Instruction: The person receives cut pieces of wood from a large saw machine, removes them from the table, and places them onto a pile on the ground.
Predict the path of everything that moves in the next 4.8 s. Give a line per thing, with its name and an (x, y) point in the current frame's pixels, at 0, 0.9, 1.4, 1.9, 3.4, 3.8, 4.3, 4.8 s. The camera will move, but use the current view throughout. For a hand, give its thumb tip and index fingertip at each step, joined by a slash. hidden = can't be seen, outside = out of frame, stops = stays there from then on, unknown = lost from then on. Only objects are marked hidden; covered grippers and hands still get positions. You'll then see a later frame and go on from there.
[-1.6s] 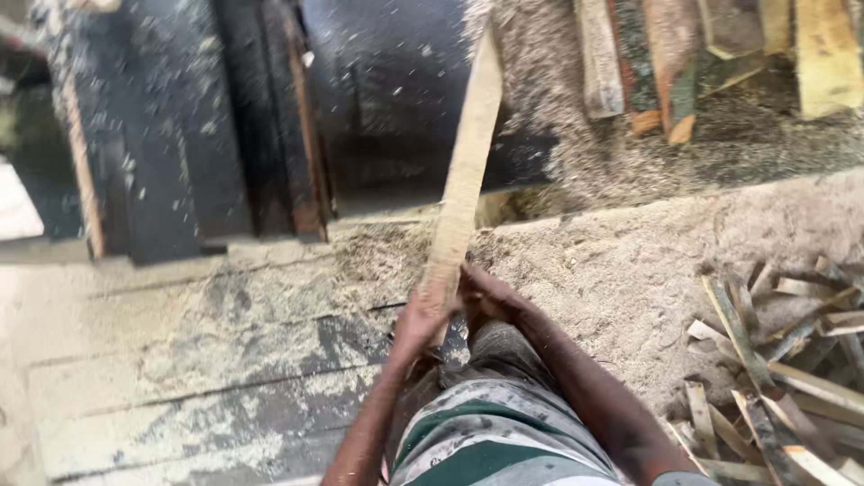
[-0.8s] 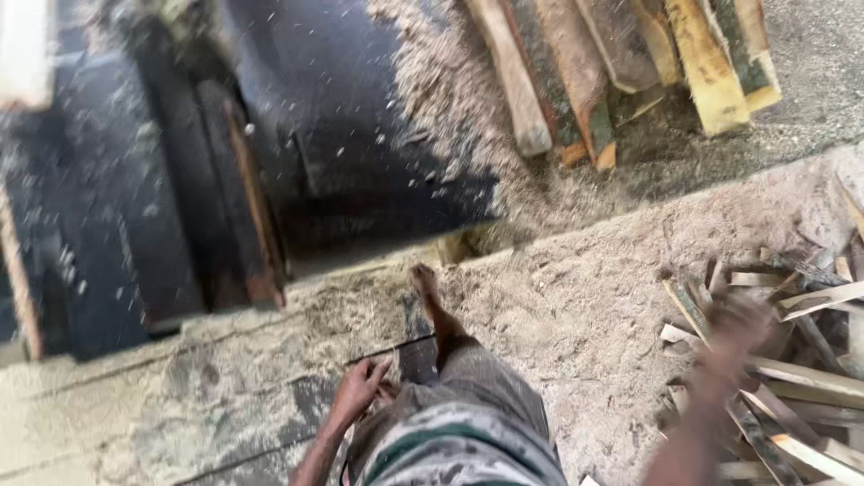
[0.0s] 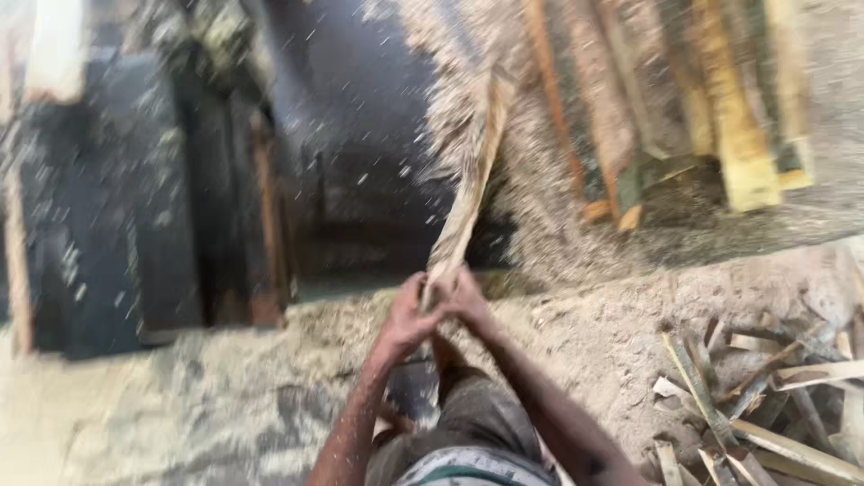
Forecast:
narrow grey-brown wood slab: (473, 182) (222, 223) (225, 210) (213, 172) outside outside hidden hidden
orange-edged slab with green bark: (567, 115) (567, 115) (567, 115) (567, 115) (567, 115) (567, 115) (557, 88) (549, 96)
left hand: (452, 309)/(423, 274) (319, 318)/(332, 339) (321, 307)/(263, 303) (308, 249)/(277, 230) (386, 346)/(360, 340) (395, 363)/(383, 362) (395, 346)/(382, 336) (378, 354)/(364, 348)
right hand: (438, 279)/(447, 253) (279, 221)/(310, 203) (275, 235)/(312, 209) (293, 213)/(312, 204) (523, 145)/(546, 139) (409, 160)/(426, 127) (558, 180)/(600, 181) (543, 174)/(600, 185)

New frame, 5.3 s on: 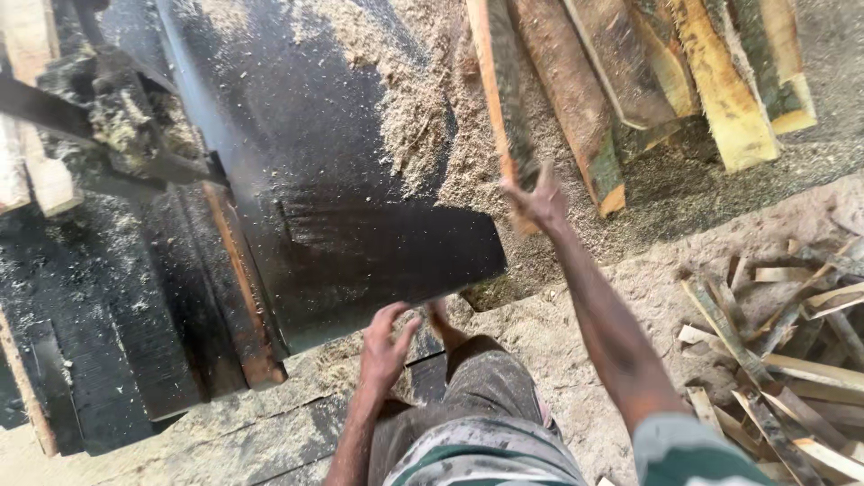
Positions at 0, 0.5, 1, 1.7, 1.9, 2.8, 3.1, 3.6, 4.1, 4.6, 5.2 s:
orange-edged slab with green bark: (502, 101) (431, 318) (274, 284) (257, 203) (231, 213) (220, 159) (131, 27) hidden hidden hidden hidden
tapered brown wood slab: (570, 101) (570, 101) (570, 101) (570, 101) (570, 101) (574, 60) (443, 149) (315, 343) (250, 256) (210, 230) (193, 255)
left hand: (415, 324)/(402, 306) (409, 423)/(402, 392) (341, 407)/(339, 392) (301, 320)/(243, 329) (276, 307)/(239, 296) (271, 258)/(211, 250) (388, 295)/(371, 283) outside/(355, 478) (323, 373)/(327, 376) (282, 337)/(242, 328) (243, 273)/(197, 259)
right hand: (502, 193)/(535, 176) (415, 333)/(414, 329) (276, 325)/(296, 307) (252, 241)/(275, 214) (261, 284)/(277, 251) (569, 172)/(611, 159) (403, 284)/(401, 275) (303, 392)/(337, 350) (249, 249)/(281, 221) (259, 289)/(291, 248) (301, 250)/(317, 209)

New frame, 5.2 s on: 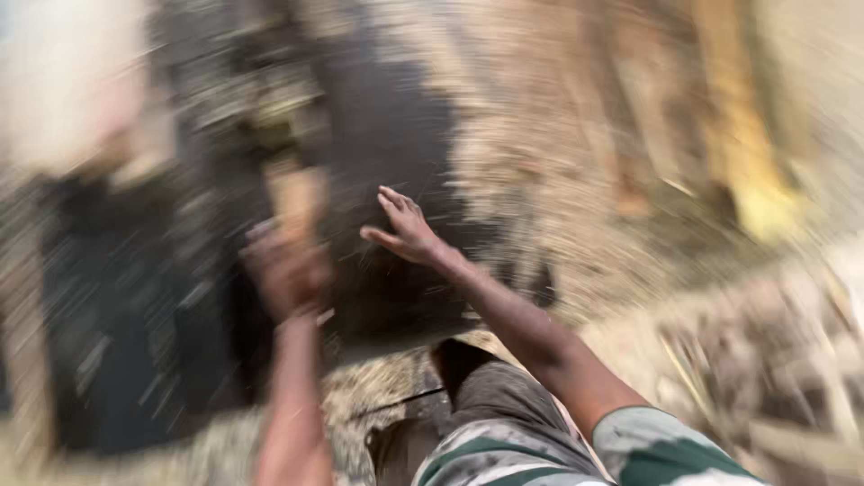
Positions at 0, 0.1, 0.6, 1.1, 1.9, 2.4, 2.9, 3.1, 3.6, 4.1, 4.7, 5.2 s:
tapered brown wood slab: (294, 203) (321, 153) (350, 61) hidden hidden hidden hidden hidden hidden hidden hidden hidden
narrow wavy-edged wood slab: (614, 115) (614, 115) (628, 90) (430, 316) (331, 188) (337, 186) (322, 183) (309, 177) (319, 139) hidden hidden hidden
wide bark-covered wood slab: hidden hidden hidden (551, 127) (551, 127) (551, 127) (551, 127) (551, 127) (551, 127) (538, 244) (298, 331) (283, 193)
left hand: (320, 234)/(280, 210) (331, 216)/(286, 185) (471, 282)/(448, 254) (395, 444)/(383, 424) (364, 316)/(364, 329) (362, 328)/(324, 315) (346, 288)/(316, 267) (333, 273)/(306, 247) (347, 212)/(291, 180) (459, 346)/(453, 342) (381, 444)/(377, 444) (352, 304)/(353, 324)
right hand: (381, 222)/(402, 185) (494, 187)/(517, 166) (606, 145)/(631, 138) (408, 349)/(411, 347) (319, 211)/(346, 192) (334, 273)/(369, 246) (317, 234)/(347, 207) (288, 218)/(320, 186) (631, 209)/(699, 198) (457, 314)/(443, 315) (318, 370)/(354, 322) (301, 210)/(340, 183)

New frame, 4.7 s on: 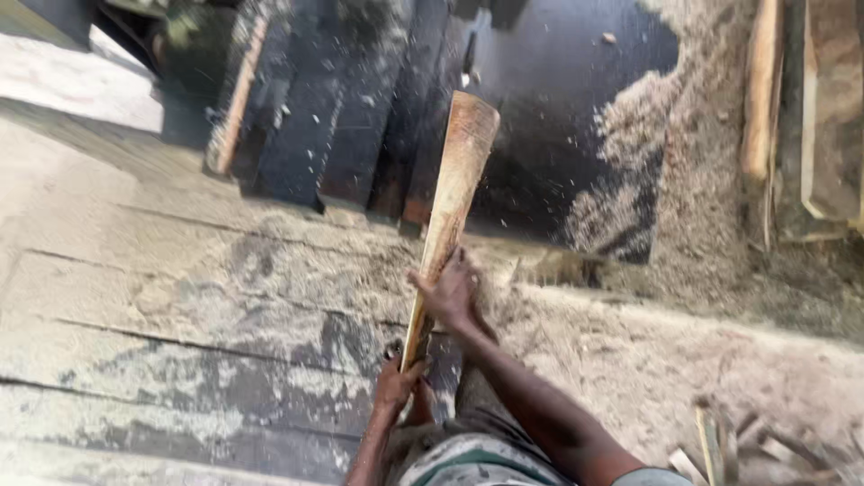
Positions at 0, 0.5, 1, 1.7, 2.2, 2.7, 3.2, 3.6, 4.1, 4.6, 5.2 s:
wide bark-covered wood slab: (450, 216) (475, 99) (475, 116) (557, 55) outside hidden hidden hidden hidden hidden hidden
rough pointed wood stick: (763, 108) (763, 108) (763, 108) (763, 108) (669, 165) (480, 253) (457, 178) (463, 163) (474, 121) (456, 114) hidden
long pale wood wedge: hidden hidden hidden hidden hidden hidden (672, 87) (672, 87) (672, 87) (672, 87) (547, 194)
left hand: (424, 365)/(415, 366) (457, 233)/(441, 254) (460, 254)/(423, 212) (480, 172)/(461, 121) (565, 267)/(548, 254) (430, 384)/(424, 380) (417, 293)/(420, 327) (442, 265)/(427, 286) (446, 251)/(441, 219) (438, 177)/(435, 143) (471, 311)/(463, 302)
right hand: (411, 272)/(452, 249) (451, 132)/(493, 125) (433, 175)/(479, 168) (610, 187)/(625, 172) (603, 257)/(622, 245) (438, 292)/(476, 271) (431, 195)/(461, 185) (444, 162)/(472, 157) (449, 178)/(485, 158) (589, 160)/(638, 141) (494, 250)/(509, 256)

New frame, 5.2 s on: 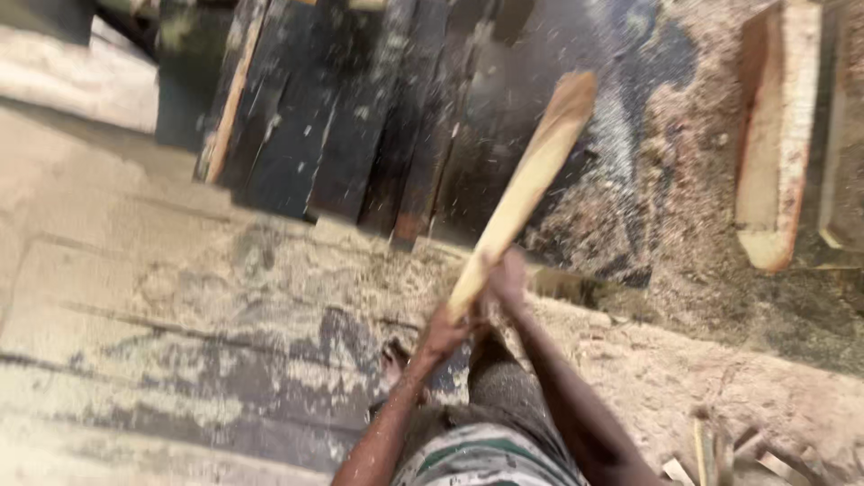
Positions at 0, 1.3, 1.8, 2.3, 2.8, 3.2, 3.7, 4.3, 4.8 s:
long pale wood wedge: (524, 196) (491, 115) (499, 62) outside hidden hidden hidden hidden hidden
thick red-streaked wood block: (776, 135) (776, 135) (776, 135) (822, 159) (660, 231) (502, 303) (468, 186) (482, 195) (493, 118)
left hand: (465, 313)/(458, 304) (451, 221)/(439, 187) (457, 150)/(438, 110) (591, 317)/(587, 278) (542, 312)/(523, 283) (419, 384)/(419, 369) (427, 298)/(430, 299) (478, 291)/(419, 283) (470, 228)/(443, 201)
right hand: (489, 253)/(505, 260) (450, 162)/(477, 162) (552, 171)/(602, 159) (794, 257)/(823, 267) (544, 292)/(551, 292) (497, 310)/(523, 302) (480, 199)/(490, 189) (494, 165)/(499, 166) (454, 197)/(493, 179)

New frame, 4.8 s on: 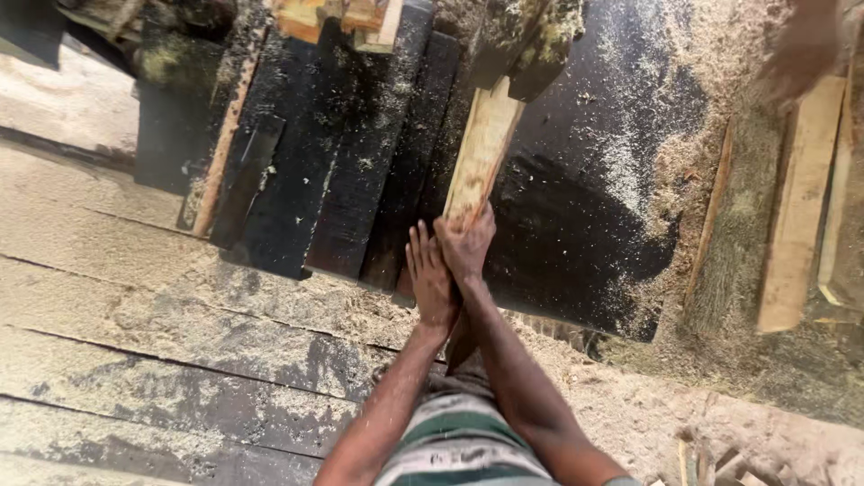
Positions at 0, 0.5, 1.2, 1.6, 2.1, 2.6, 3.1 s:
thick red-streaked wood block: (482, 155) (481, 128) hidden hidden hidden hidden hidden
flat slab with grey-green bark: (736, 216) (736, 216) (741, 250) (546, 347) (440, 210) (455, 149) (461, 146)
left hand: (456, 260)/(428, 231) (463, 175)/(427, 144) (550, 336)/(529, 305) (447, 431)/(434, 390) (419, 336)/(408, 326) (450, 263)/(398, 252) (440, 244)/(434, 235)
right hand: (439, 223)/(479, 204) (474, 166)/(494, 146) (642, 300)/(640, 294) (503, 343)/(498, 332) (421, 242)/(439, 238) (445, 146)/(466, 149) (432, 212)/(453, 197)

